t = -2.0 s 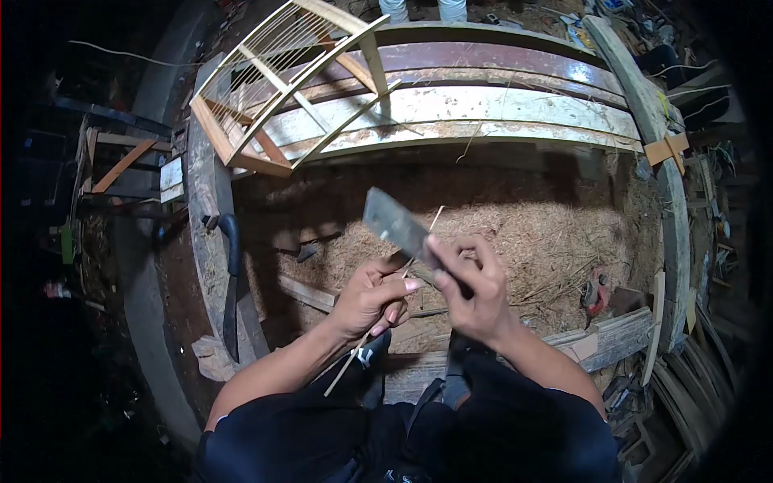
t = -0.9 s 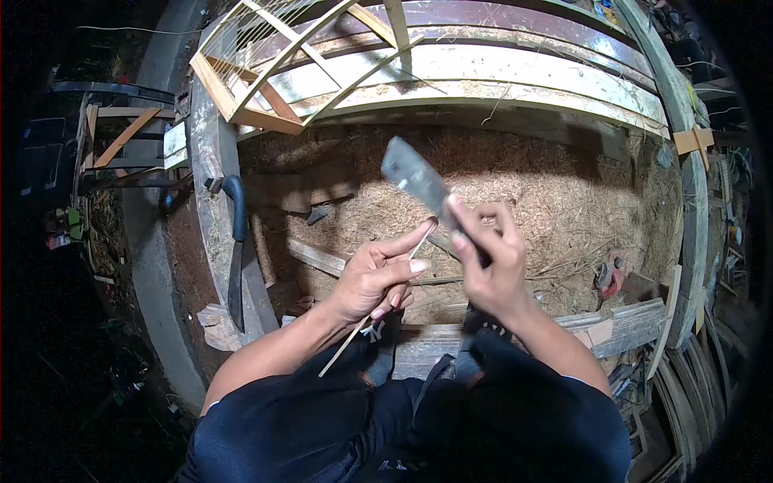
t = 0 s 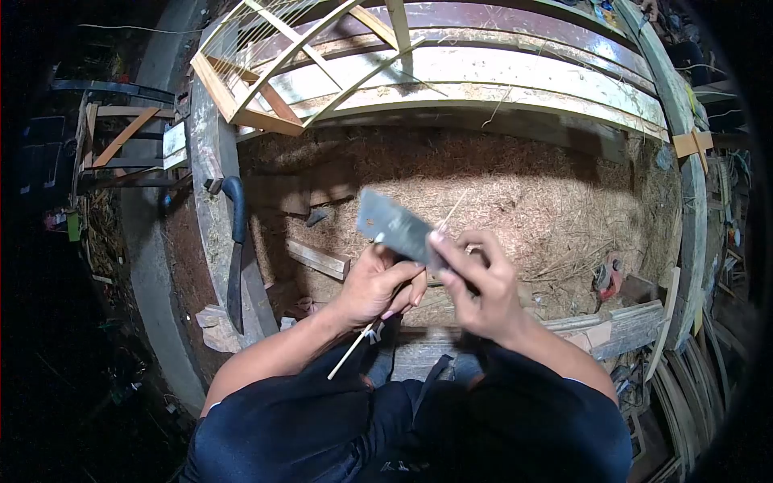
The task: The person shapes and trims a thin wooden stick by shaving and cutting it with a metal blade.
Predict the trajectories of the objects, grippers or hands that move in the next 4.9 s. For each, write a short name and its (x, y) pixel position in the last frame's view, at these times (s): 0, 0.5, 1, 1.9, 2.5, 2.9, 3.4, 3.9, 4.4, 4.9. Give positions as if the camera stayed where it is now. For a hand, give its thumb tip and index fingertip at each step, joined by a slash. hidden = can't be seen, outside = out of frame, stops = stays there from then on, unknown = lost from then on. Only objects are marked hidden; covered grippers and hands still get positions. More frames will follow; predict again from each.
metal cleaver blade: (411, 235) (410, 246) (425, 238) (540, 197) (535, 182) (445, 233) (440, 233) (426, 247) (422, 257) (418, 260)
thin wooden stick: (401, 286) (407, 285) (414, 282) (434, 281) (447, 268) (444, 261) (441, 262) (449, 250) stops
left hand: (417, 253)/(431, 228) (419, 253)/(437, 236) (425, 259)/(430, 271) (446, 271)/(466, 246) (446, 271)/(467, 252) (434, 267)/(450, 246) (438, 269)/(451, 240) (440, 273)/(448, 264) (437, 267)/(447, 275) (437, 263)/(452, 268)
right hand: (445, 273)/(438, 236) (449, 274)/(439, 239) (458, 276)/(452, 237) (516, 211)/(505, 217) (525, 220)/(527, 180) (472, 275)/(472, 241) (476, 265)/(482, 224) (460, 282)/(455, 246) (455, 288)/(449, 256) (465, 277)/(459, 243)

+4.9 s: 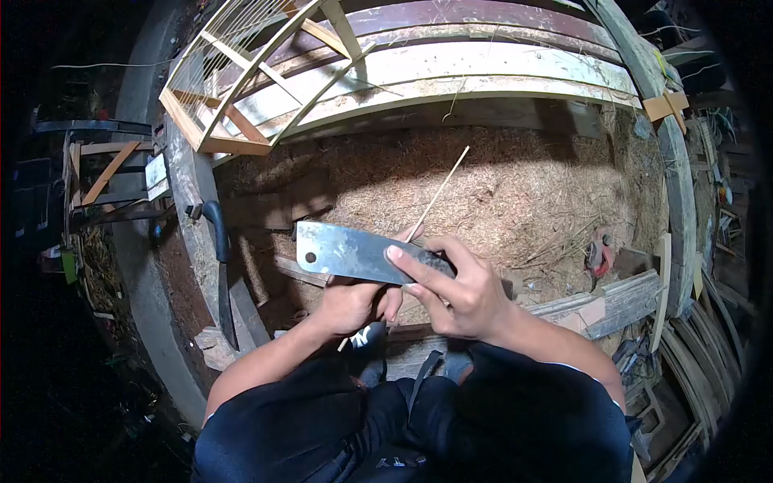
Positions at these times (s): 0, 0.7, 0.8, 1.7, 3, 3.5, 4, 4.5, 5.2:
metal cleaver blade: (368, 256) (376, 244) (392, 210) (381, 252) (397, 228) (399, 226) (428, 184) (412, 198) (388, 248)
left hand: (394, 258)/(412, 262) (399, 262)/(412, 257) (403, 263)/(417, 257) (405, 271)/(415, 266) (399, 265)/(416, 270) (406, 264)/(410, 279) (404, 266)/(422, 266) (399, 265)/(413, 260) (400, 268)/(408, 261)
right hand: (420, 268)/(403, 235) (421, 275)/(403, 239) (432, 250)/(422, 212) (428, 278)/(409, 247) (440, 260)/(426, 224) (434, 269)/(418, 233) (445, 251)/(436, 210) (439, 257)/(427, 225) (430, 277)/(417, 250)

